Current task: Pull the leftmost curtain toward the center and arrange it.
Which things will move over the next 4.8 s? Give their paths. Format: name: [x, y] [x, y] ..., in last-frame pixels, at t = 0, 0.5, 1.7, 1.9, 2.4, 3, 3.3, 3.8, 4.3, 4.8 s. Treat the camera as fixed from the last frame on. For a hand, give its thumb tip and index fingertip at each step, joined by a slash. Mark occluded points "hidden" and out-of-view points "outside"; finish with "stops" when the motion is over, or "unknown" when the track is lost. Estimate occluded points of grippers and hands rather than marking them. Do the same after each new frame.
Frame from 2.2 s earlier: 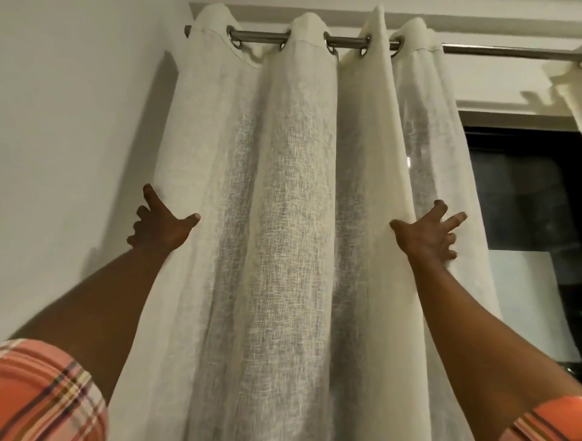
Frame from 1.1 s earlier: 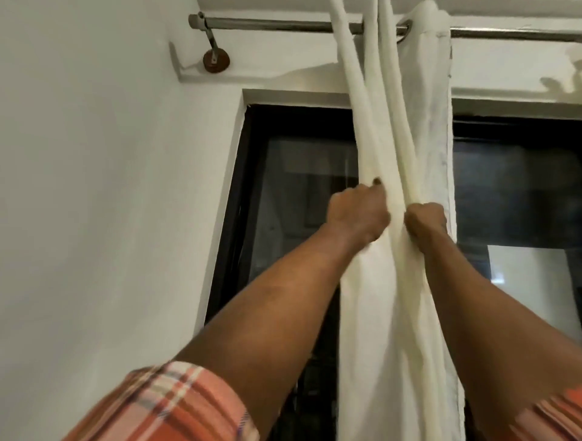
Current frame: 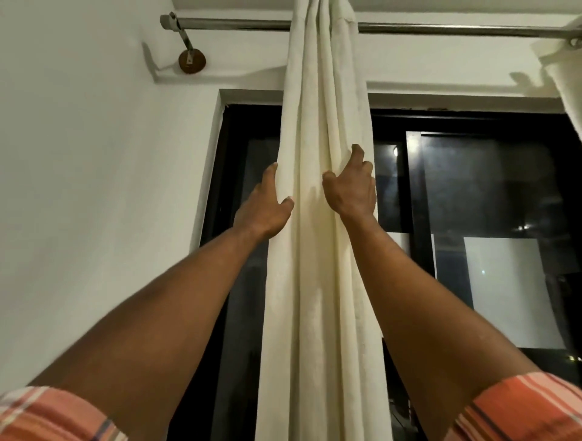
cream curtain panel: [318, 223] [325, 225] [321, 334] [319, 338] [316, 360] [327, 409] [318, 402] [321, 421] [326, 435] [331, 440]
left hand: [295, 196]/[276, 160] [339, 209]/[302, 170] [316, 306]/[317, 325] [321, 319]/[316, 323] [322, 390]/[307, 398] [321, 413]/[312, 419] outside/[327, 427] outside/[326, 440] outside/[291, 434] outside
right hand: [330, 171]/[356, 145] [336, 187]/[353, 175] [328, 302]/[333, 314] [318, 329]/[323, 320] [329, 387]/[333, 388] [363, 390]/[357, 394] [333, 388]/[321, 416] outside outside outside

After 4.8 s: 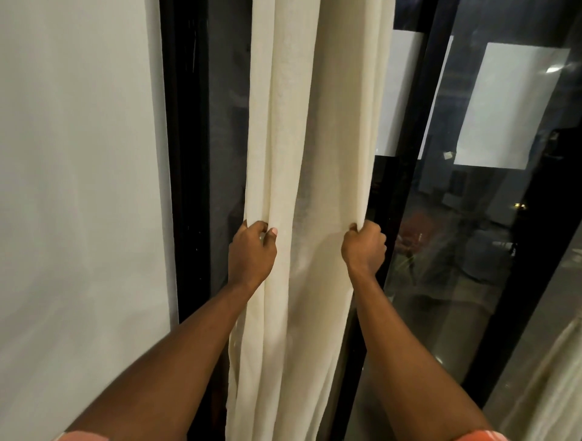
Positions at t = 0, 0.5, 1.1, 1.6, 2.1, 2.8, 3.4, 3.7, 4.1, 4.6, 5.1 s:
cream curtain panel: [305, 214] [288, 209] [283, 222] [281, 223] [284, 231] [281, 243] [281, 255] [282, 256] [282, 264] [287, 263] [285, 269]
cream fabric tieback strip: [243, 306] [243, 306] [243, 306] [243, 306] [234, 333] [222, 369] [241, 372] [244, 364] [265, 372] [271, 389] [267, 399]
left hand: [272, 226]/[269, 228] [294, 244]/[297, 234] [235, 248]/[220, 231] [289, 258]/[273, 239] [268, 293]/[280, 272] [251, 304]/[240, 298] [253, 317]/[242, 322] [247, 320]/[242, 321] [282, 317]/[275, 302] [278, 314]/[272, 307] [280, 318]/[274, 317]
right hand: [356, 224]/[360, 226] [282, 220]/[285, 224] [349, 239]/[348, 236] [289, 240]/[283, 242] [296, 268]/[294, 263] [297, 279]/[295, 278] [302, 290]/[301, 281] [303, 292]/[302, 285] [279, 315]/[279, 305] [319, 325]/[311, 305] [290, 305]/[297, 281]

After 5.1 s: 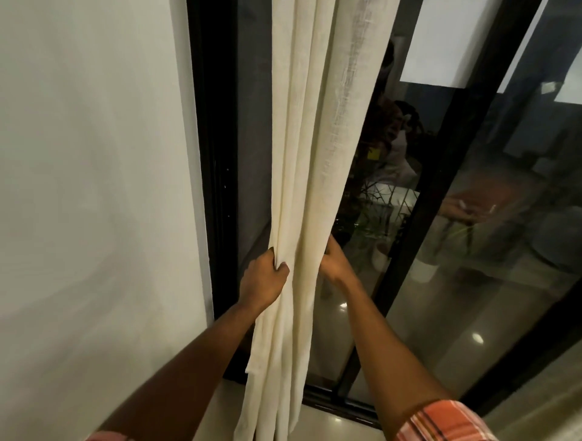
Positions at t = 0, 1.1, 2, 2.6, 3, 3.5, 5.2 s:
cream curtain panel: [300, 214] [313, 226] [305, 209] [305, 205] [306, 199] [308, 199] [314, 205]
cream fabric tieback strip: [259, 332] [302, 310] [330, 349] [316, 260] [317, 250] [312, 269] [283, 276]
left hand: [286, 261]/[281, 259] [317, 290]/[313, 263] [324, 255]/[287, 226] [299, 242]/[276, 210] [294, 243]/[302, 242] [293, 252]/[305, 246] [276, 239]/[283, 237]
right hand: [300, 251]/[314, 228] [299, 312]/[303, 269] [318, 291]/[304, 274] [332, 266]/[320, 246] [344, 249]/[332, 253] [318, 243]/[317, 244] [297, 239]/[297, 230]

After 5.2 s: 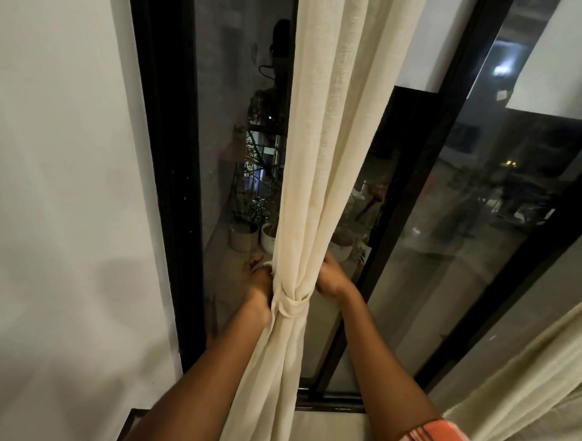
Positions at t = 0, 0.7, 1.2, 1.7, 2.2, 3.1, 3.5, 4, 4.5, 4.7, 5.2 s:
cream curtain panel: [307, 218] [306, 233] [301, 237] [291, 243] [280, 238] [262, 227] [269, 228] [261, 228] [283, 230] [281, 230] [283, 236]
cream fabric tieback strip: [291, 306] [261, 264] [238, 292] [242, 298] [280, 300] [268, 281] [274, 287] [283, 284] [294, 277] [289, 285] [284, 294]
left hand: [268, 260]/[274, 256] [275, 264]/[260, 258] [263, 288]/[215, 261] [276, 296]/[257, 255] [281, 329]/[292, 290] [265, 254]/[237, 235] [260, 254]/[250, 243] [259, 248]/[247, 233] [292, 264]/[277, 241] [292, 270]/[281, 246] [294, 264]/[280, 248]
right hand: [295, 259]/[292, 248] [296, 282]/[310, 262] [283, 284]/[312, 269] [282, 292]/[274, 292] [291, 293]/[283, 302] [265, 276]/[255, 271] [281, 281]/[277, 288] [306, 279]/[297, 275] [301, 253]/[295, 250] [292, 264]/[301, 256] [293, 281]/[290, 278]

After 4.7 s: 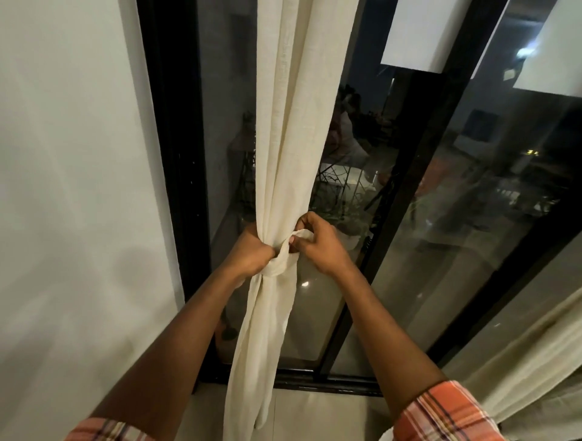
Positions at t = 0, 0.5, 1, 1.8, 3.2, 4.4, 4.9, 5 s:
cream curtain panel: [279, 209] [281, 215] [290, 217] [288, 217] [292, 221] [282, 229] stops
cream fabric tieback strip: [282, 256] [277, 265] [288, 270] [289, 266] [277, 252] stops
left hand: [290, 247]/[279, 224] [291, 241]/[278, 227] [291, 246]/[279, 232] [290, 268]/[282, 234] [274, 307]/[272, 270] [269, 327]/[254, 326] [254, 307]/[242, 301] [258, 307]/[244, 299]
right hand: [290, 241]/[298, 233] [291, 258]/[288, 255] [299, 262]/[289, 268] [301, 268]/[307, 257] [279, 296]/[291, 275] [272, 310]/[282, 306] [269, 298]/[271, 304] [273, 302]/[272, 307]

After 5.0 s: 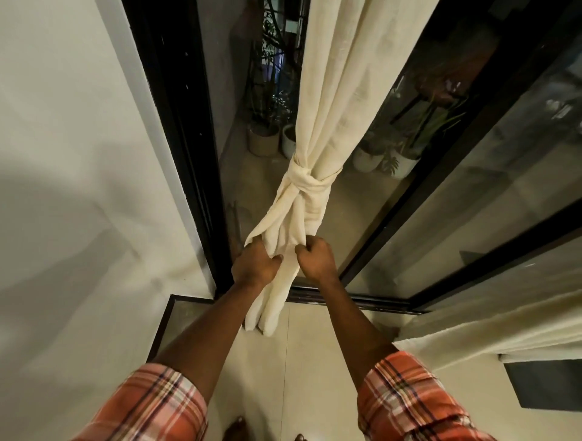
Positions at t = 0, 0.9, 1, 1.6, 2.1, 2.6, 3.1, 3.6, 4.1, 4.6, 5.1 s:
cream curtain panel: [316, 164] [317, 180] [319, 180] [316, 183] [319, 184] [309, 188] [308, 194] [317, 194] [330, 194] [322, 200] [332, 194]
left hand: [282, 253]/[265, 242] [252, 256]/[249, 249] [252, 259]/[251, 251] [282, 286]/[260, 267] [297, 268]/[273, 244] [281, 283]/[261, 254] [303, 305]/[287, 276] [294, 299]/[277, 296] [277, 306]/[273, 309] [295, 331]/[301, 319] [272, 309]/[257, 300]
right hand: [300, 250]/[298, 254] [341, 259]/[338, 259] [350, 260]/[347, 258] [323, 284]/[316, 274] [323, 288]/[320, 279] [340, 282]/[340, 276] [290, 313]/[289, 296] [311, 307]/[308, 305] [329, 303]/[322, 299] [300, 320]/[298, 306] [322, 306]/[319, 304]

